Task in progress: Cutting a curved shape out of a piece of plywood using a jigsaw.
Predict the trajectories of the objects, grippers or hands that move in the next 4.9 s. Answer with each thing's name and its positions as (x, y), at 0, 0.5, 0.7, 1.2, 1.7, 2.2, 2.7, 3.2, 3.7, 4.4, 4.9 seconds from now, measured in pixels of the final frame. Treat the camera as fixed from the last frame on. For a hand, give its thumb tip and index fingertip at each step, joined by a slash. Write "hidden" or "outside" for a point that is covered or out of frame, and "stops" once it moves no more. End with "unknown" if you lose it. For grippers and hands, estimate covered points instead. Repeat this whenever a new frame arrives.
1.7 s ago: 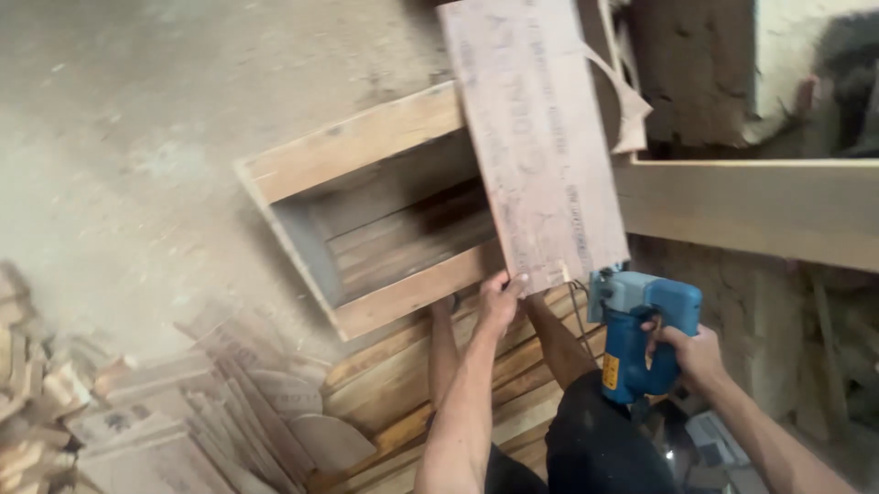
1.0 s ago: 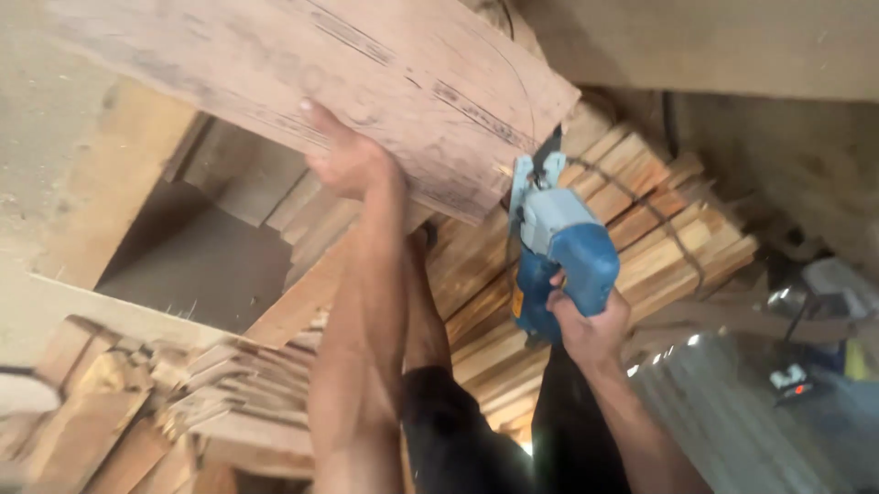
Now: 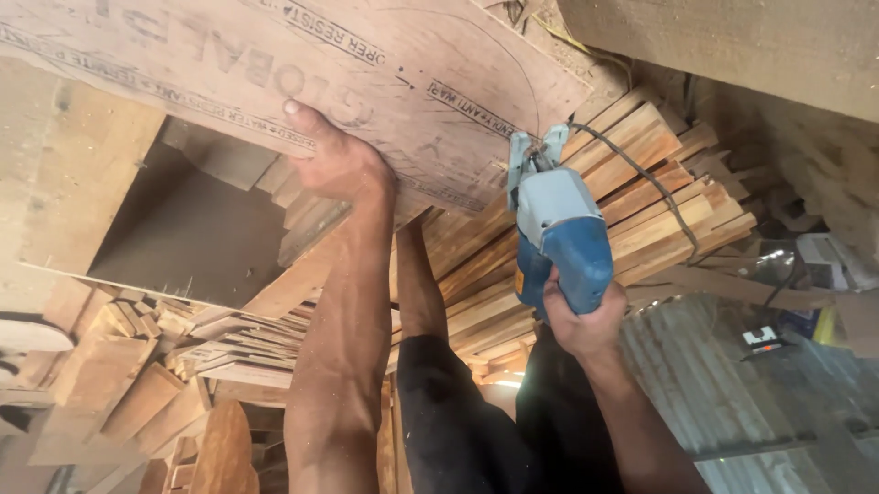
blue and grey jigsaw: (560, 231) (563, 205) (567, 192) (570, 164) (571, 159) (569, 175) (566, 161) (560, 138) (554, 123) (550, 109) (534, 105)
printed plywood sheet with curved outline: (302, 75) (286, 73) (284, 74) (284, 73) (279, 72) (290, 84) (313, 85) (308, 73) (300, 71) (319, 65) (339, 65)
left hand: (290, 101)/(298, 116) (296, 108)/(307, 123) (297, 111)/(308, 122) (307, 113)/(315, 125) (311, 109)/(315, 124) (308, 113)/(318, 131) (322, 118)/(325, 131) (331, 114)/(332, 134) (336, 114)/(335, 131) (350, 111)/(345, 135) (361, 116)/(351, 132)
right hand: (550, 280)/(553, 270) (561, 258)/(566, 243) (568, 249)/(571, 234) (578, 232)/(582, 220) (578, 238)/(585, 222) (571, 242)/(574, 231) (581, 234)/(586, 219) (579, 215)/(584, 190) (585, 209)/(590, 180) (590, 207)/(607, 171) (586, 198)/(591, 162)

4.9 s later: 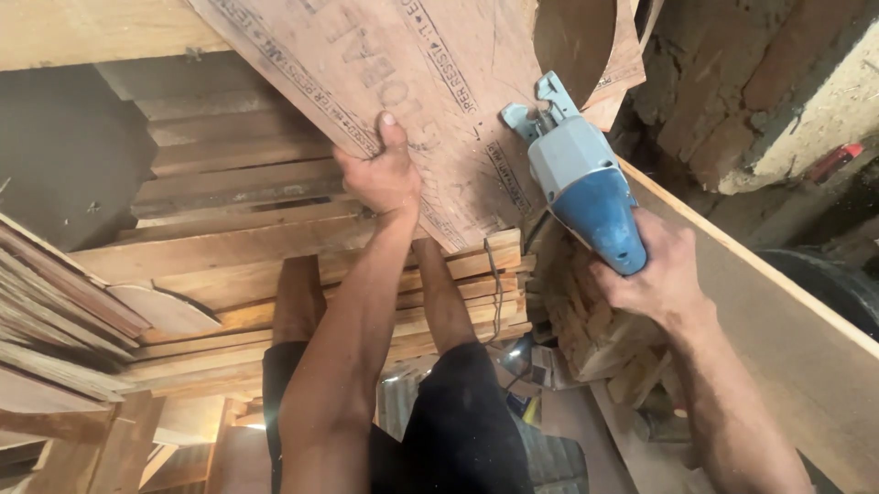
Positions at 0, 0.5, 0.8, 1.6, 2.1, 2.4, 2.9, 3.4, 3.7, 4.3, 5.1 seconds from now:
blue and grey jigsaw: (580, 176) (579, 170) (577, 169) (534, 237) (509, 249) (524, 238) (536, 220) (532, 211) (533, 204) (538, 178) (530, 162)
printed plywood sheet with curved outline: (385, 58) (398, 59) (391, 59) (477, 71) (469, 83) (464, 92) (463, 83) (458, 79) (459, 74) (456, 52) (440, 35)
left hand: (390, 116)/(356, 125) (402, 121)/(365, 131) (403, 122)/(365, 133) (415, 54)/(375, 65) (412, 42)/(371, 65) (410, 48)/(371, 63) (405, 50)/(371, 57) (405, 52)/(367, 60) (404, 52)/(367, 63) (398, 41)/(364, 56) (382, 35)/(349, 54)
right hand: (600, 261)/(616, 235) (607, 253)/(617, 226) (604, 252)/(621, 224) (519, 289)/(523, 278) (494, 293)/(500, 284) (513, 292)/(518, 285) (531, 282)/(538, 267) (528, 273)/(535, 261) (529, 268)/(536, 255) (537, 247)/(548, 228) (509, 224)/(513, 214)

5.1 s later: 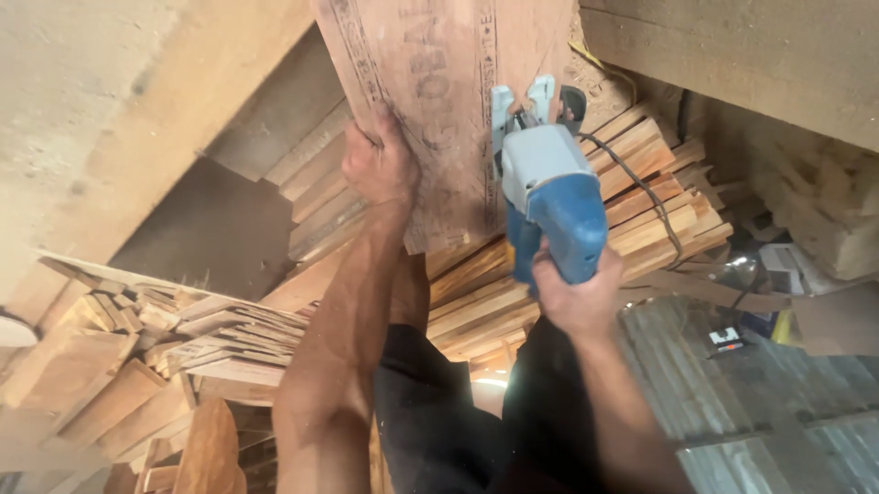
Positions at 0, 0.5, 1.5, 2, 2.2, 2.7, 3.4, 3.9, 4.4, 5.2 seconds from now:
blue and grey jigsaw: (549, 185) (517, 198) (540, 153) (548, 125) (551, 114) (570, 85) (583, 57) (596, 28) (605, 2) outside
printed plywood sheet with curved outline: (444, 75) (426, 55) (418, 46) (421, 35) (422, 31) (425, 33) (439, 38) (449, 30) (452, 33) (438, 43)
left hand: (387, 108)/(375, 127) (376, 122)/(368, 145) (379, 123)/(369, 146) (382, 122)/(372, 140) (384, 122)/(373, 139) (389, 123)/(378, 141) (397, 125)/(387, 139) (403, 120)/(394, 137) (403, 119)/(393, 135) (396, 104)/(384, 121)
right hand: (538, 256)/(541, 244) (509, 248)/(513, 234) (534, 205)/(538, 187) (546, 179)/(546, 162) (552, 172)/(553, 150) (571, 141)/(571, 121) (591, 119)/(594, 96) (604, 89)/(609, 73) (615, 62)/(619, 46) (625, 60)/(619, 25)

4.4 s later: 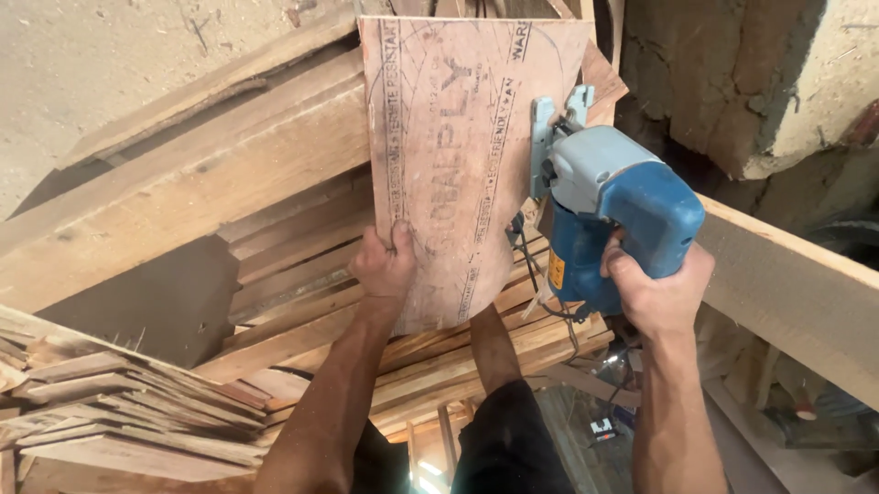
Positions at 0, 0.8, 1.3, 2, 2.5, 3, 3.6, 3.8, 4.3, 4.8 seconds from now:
blue and grey jigsaw: (611, 202) (626, 208) (570, 362) (589, 358) (598, 354) (621, 345) (637, 329) (643, 318) (651, 302) (654, 294)
printed plywood sheet with curved outline: (460, 162) (450, 171) (470, 249) (484, 248) (483, 251) (482, 252) (480, 253) (480, 255) (478, 259) (474, 262)
left hand: (403, 222)/(388, 233) (404, 212)/(385, 221) (423, 227)/(373, 219) (430, 232)/(394, 220) (435, 236)/(393, 224) stops
right hand: (614, 246)/(618, 235) (630, 254)/(629, 229) (566, 393)/(578, 376) (574, 396)/(586, 389) (588, 393)/(597, 385) (611, 384)/(617, 375) (635, 372)/(639, 361) (642, 372)/(646, 361) (658, 365)/(662, 352) (663, 358)/(666, 342)

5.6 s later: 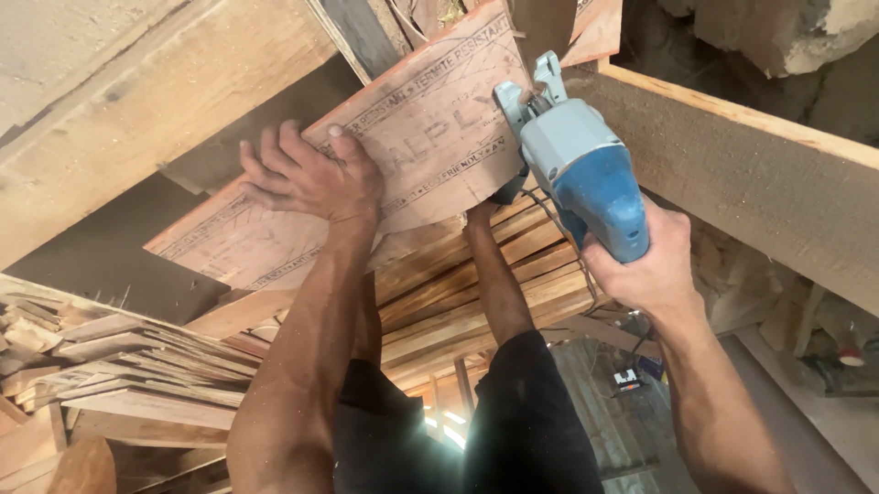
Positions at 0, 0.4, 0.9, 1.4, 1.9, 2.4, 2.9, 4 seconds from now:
blue and grey jigsaw: (578, 162) (575, 143) (573, 127) (569, 121) (552, 194) (524, 243) (510, 239) (504, 250)
printed plywood sheet with curved outline: (368, 169) (363, 161) (361, 158) (354, 169) (247, 154) (261, 133) (239, 141) (245, 139)
left hand: (332, 128)/(293, 122) (332, 123)/(296, 120) (336, 120)/(298, 117) (341, 121)/(303, 116) (286, 86)/(207, 60) (304, 46)/(202, 25) (287, 57)/(188, 36) (297, 52)/(207, 34)
right hand: (591, 240)/(593, 215) (589, 223)/(594, 200) (593, 212)/(601, 188) (611, 213)/(619, 168) (563, 260)/(561, 244) (521, 292)/(524, 279) (509, 301)/(512, 292) (494, 301)/(498, 290)

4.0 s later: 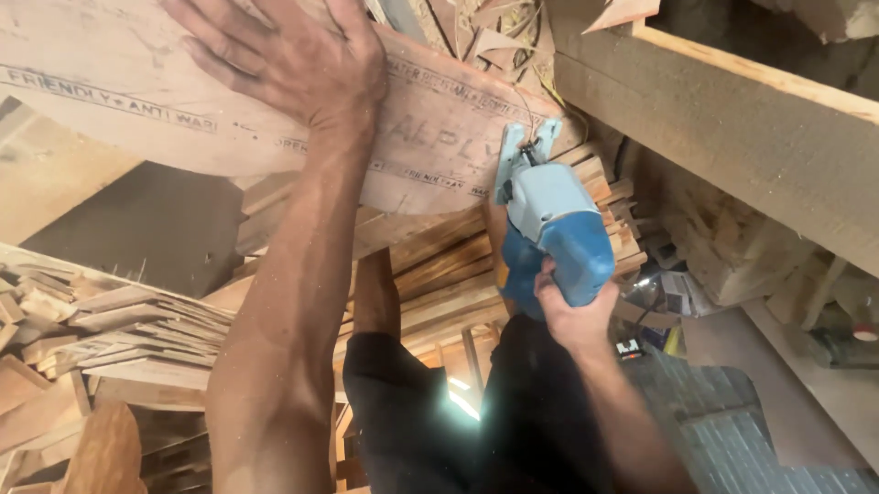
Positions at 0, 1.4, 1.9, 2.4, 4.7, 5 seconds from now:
blue and grey jigsaw: (552, 222) (555, 178) (543, 165) (518, 140) hidden (505, 416)
printed plywood sheet with curved outline: (268, 93) (250, 105) (241, 109) (241, 115) hidden hidden
rectangular printed plywood sheet: hidden hidden hidden hidden (12, 420) outside
left hand: outside outside (316, 0)/outside (314, 2)/outside (121, 457)/(118, 450) outside/(147, 472)
right hand: (540, 278)/(545, 267) (570, 252)/(571, 230) (574, 245)/(575, 220) (564, 241)/(576, 221) unknown

